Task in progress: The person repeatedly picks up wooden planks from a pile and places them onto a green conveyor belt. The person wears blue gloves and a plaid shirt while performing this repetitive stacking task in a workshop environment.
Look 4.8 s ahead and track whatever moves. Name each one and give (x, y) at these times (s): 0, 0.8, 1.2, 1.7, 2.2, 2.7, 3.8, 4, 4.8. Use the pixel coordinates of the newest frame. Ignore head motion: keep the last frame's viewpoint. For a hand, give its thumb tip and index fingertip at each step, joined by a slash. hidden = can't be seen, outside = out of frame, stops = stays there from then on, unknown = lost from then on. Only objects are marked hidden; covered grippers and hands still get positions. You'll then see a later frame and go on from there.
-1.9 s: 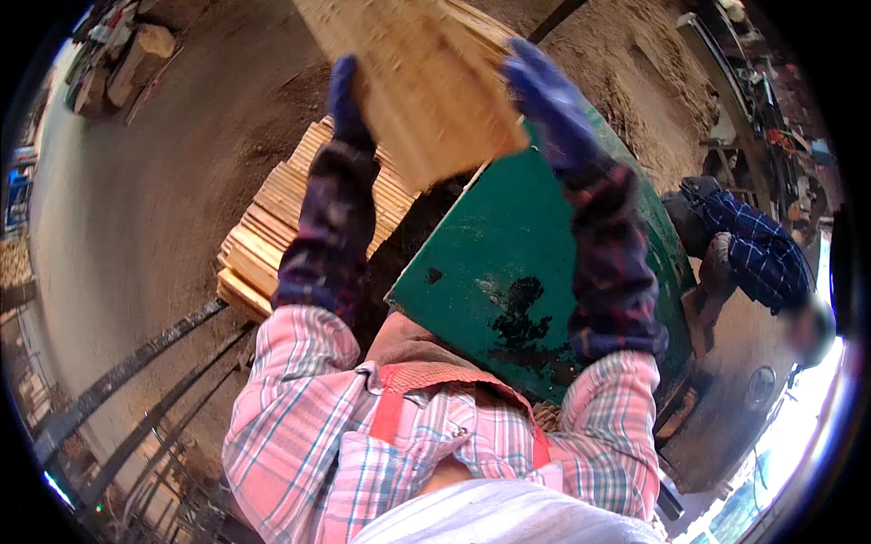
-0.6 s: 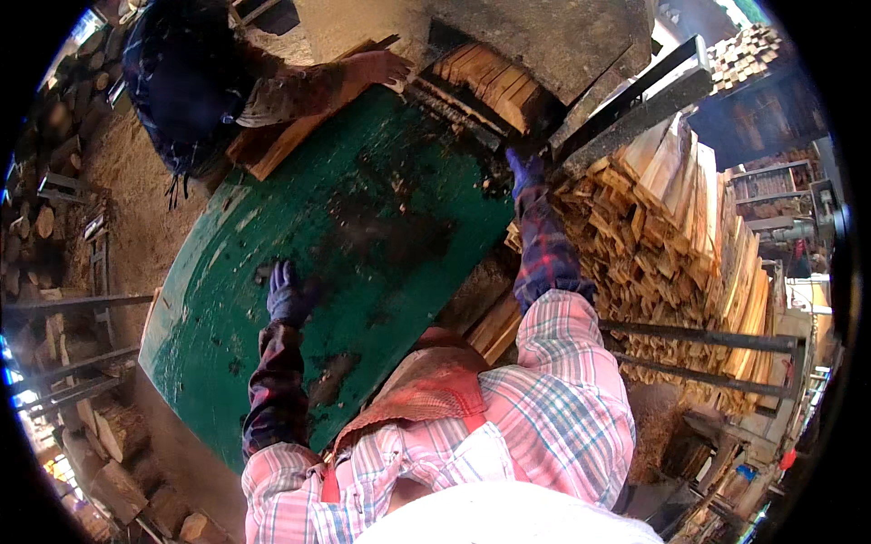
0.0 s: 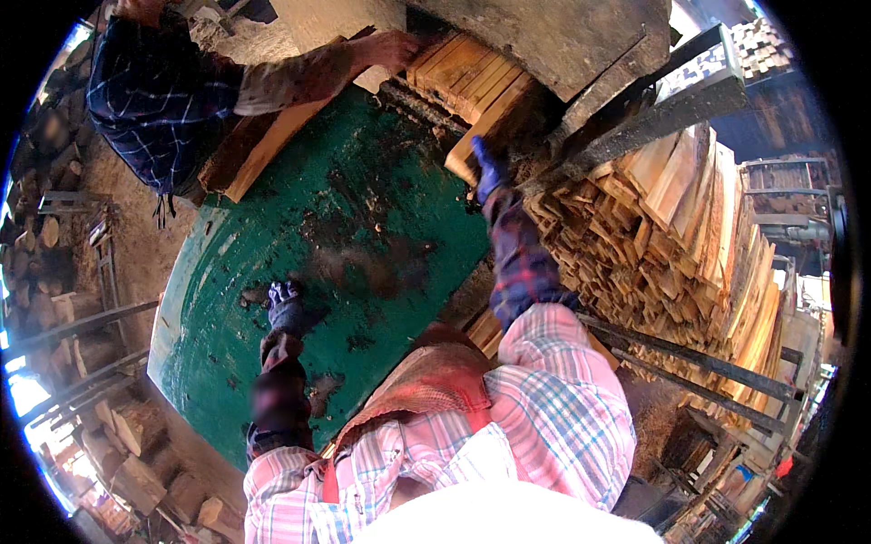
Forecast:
wooden offcut slab: (493, 128) (670, 237) hidden hidden hidden hidden hidden hidden hidden
bundle of sawn planks: (463, 76) (463, 76) (463, 76) (452, 82) (447, 89) (439, 98) (430, 128) (393, 193) (238, 376)
bark-edged plank: hidden hidden hidden (421, 55) (409, 64) (401, 69) (400, 100) (358, 164) (223, 370)
left hand: (323, 311)/(293, 284) (597, 363)/(620, 291) (443, 211)/(440, 193) (395, 100)/(389, 85) (384, 100)/(386, 95) (365, 107)/(365, 110) (377, 163)/(376, 156) (333, 263)/(330, 244) (291, 430)/(265, 407)
right hand: (476, 143)/(481, 141) (583, 303)/(600, 292) (609, 173)/(598, 177) (462, 232)/(466, 223) (455, 236)/(469, 216) (460, 230)/(466, 216) (451, 149)/(435, 152) (407, 238)/(406, 231) (274, 405)/(275, 368)

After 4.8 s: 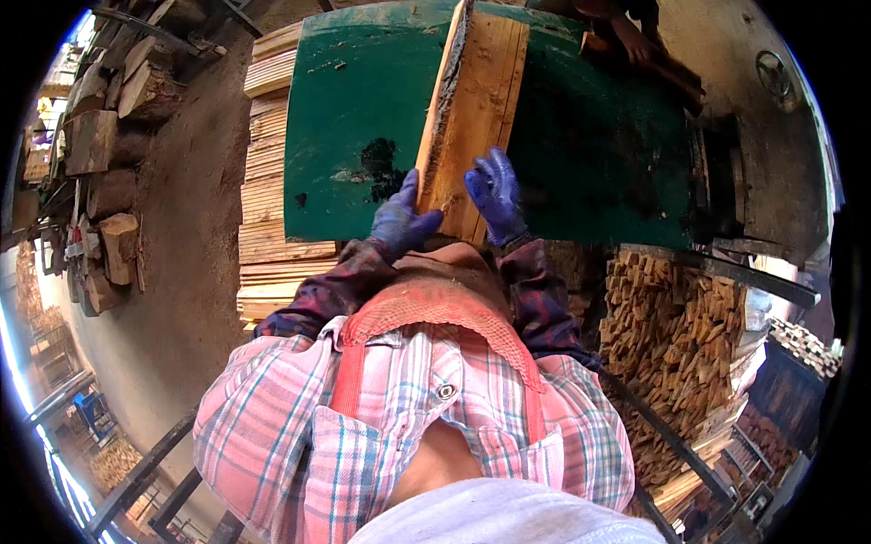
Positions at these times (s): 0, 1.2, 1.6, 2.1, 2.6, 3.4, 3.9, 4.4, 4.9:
bundle of sawn planks: (479, 122) (393, 156) (395, 143) (450, 127) (488, 111) (505, 380) (700, 347) stops
thick wooden offcut slab: hidden hidden hidden hidden hidden hidden hidden (725, 316) (717, 332)
left hand: (440, 217)/(415, 173) (371, 153)/(331, 130) (368, 146)/(327, 123) (425, 151)/(382, 121) (295, 126)/(261, 126) (219, 287)/(218, 205) (441, 146)/(426, 126) (637, 277)/(646, 261) (687, 322)/(680, 311)
right hand: (470, 178)/(492, 156) (553, 183)/(581, 172) (382, 167)/(425, 123) (447, 171)/(493, 135) (504, 92)/(511, 83) (403, 261)/(364, 71) (645, 303)/(667, 280) (704, 318)/(695, 313) (693, 338)/(686, 327)

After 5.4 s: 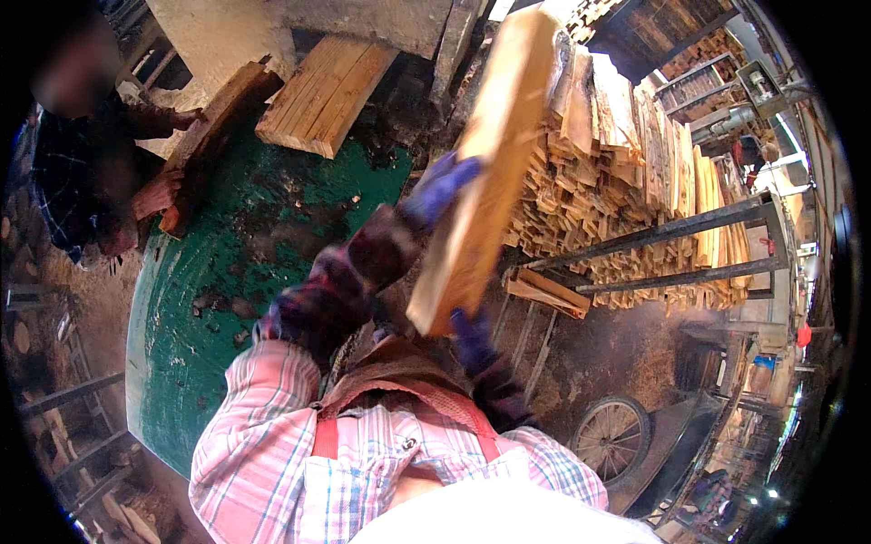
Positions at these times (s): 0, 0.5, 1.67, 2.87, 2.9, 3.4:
bundle of sawn planks: (327, 95) (327, 95) (323, 248) (301, 391) (301, 369) (301, 369)
left hand: (471, 171)/(481, 156) (298, 187)/(300, 193) (263, 268)/(271, 259) (362, 409)/(345, 403) (394, 379)/(376, 376) (434, 185)/(422, 180)
right hand: (457, 304)/(463, 285) (521, 93)/(509, 87) (364, 216)/(356, 227) (312, 296)/(286, 290) (342, 258)/(318, 245) (438, 228)/(418, 211)

